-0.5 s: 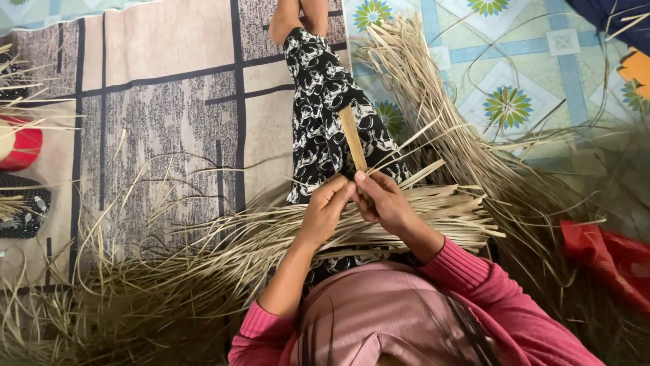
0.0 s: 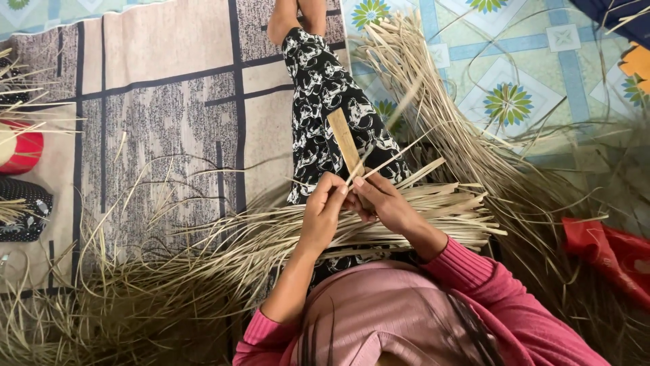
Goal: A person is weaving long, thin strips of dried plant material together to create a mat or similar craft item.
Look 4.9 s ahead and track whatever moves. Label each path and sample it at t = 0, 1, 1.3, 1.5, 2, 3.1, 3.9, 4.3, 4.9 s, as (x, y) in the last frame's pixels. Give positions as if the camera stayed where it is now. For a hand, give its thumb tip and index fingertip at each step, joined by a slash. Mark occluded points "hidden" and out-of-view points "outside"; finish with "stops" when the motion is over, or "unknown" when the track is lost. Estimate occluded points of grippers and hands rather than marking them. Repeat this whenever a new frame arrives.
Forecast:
flat bamboo scraper: (345, 143) (352, 160) (398, 126) (483, 80) (346, 147) (339, 157) (355, 150) (350, 147) (405, 108)
single dried plant strip: (378, 158) (384, 178) (372, 185) (399, 162) (387, 151) (399, 156) (410, 155) (403, 152) (378, 175)
left hand: (348, 187)/(352, 192) (349, 207)/(354, 212) (321, 207)/(328, 211) (319, 198)/(326, 205) (353, 189)/(360, 196) (358, 192)/(360, 198) (362, 199)/(358, 211) (350, 199)/(353, 202) (323, 211)/(328, 213)
right hand: (358, 177)/(353, 191) (373, 178)/(386, 205) (420, 145)/(431, 174) (496, 105)/(490, 146) (361, 174)/(364, 196) (359, 176)/(365, 203) (360, 206)/(358, 187) (362, 176)/(364, 189) (443, 121)/(438, 158)

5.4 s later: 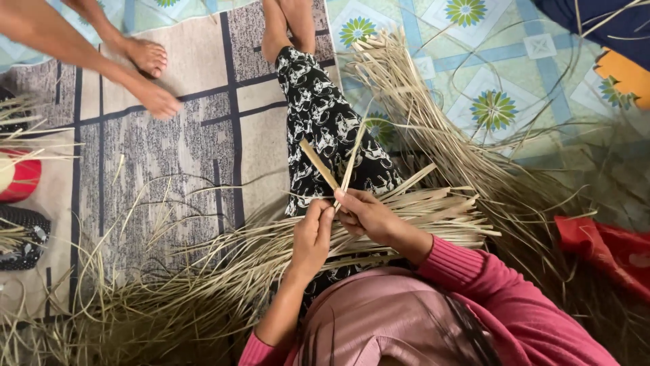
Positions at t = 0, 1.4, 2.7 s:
flat bamboo scraper: (321, 167) (342, 150) (354, 125)
single dried plant strip: (350, 166) (372, 168) (346, 170)
left hand: (328, 210)/(335, 217) (338, 192)/(343, 199) (307, 199)/(313, 191)
right hand: (337, 190)/(349, 209) (355, 185)/(360, 199) (377, 142)/(386, 165)

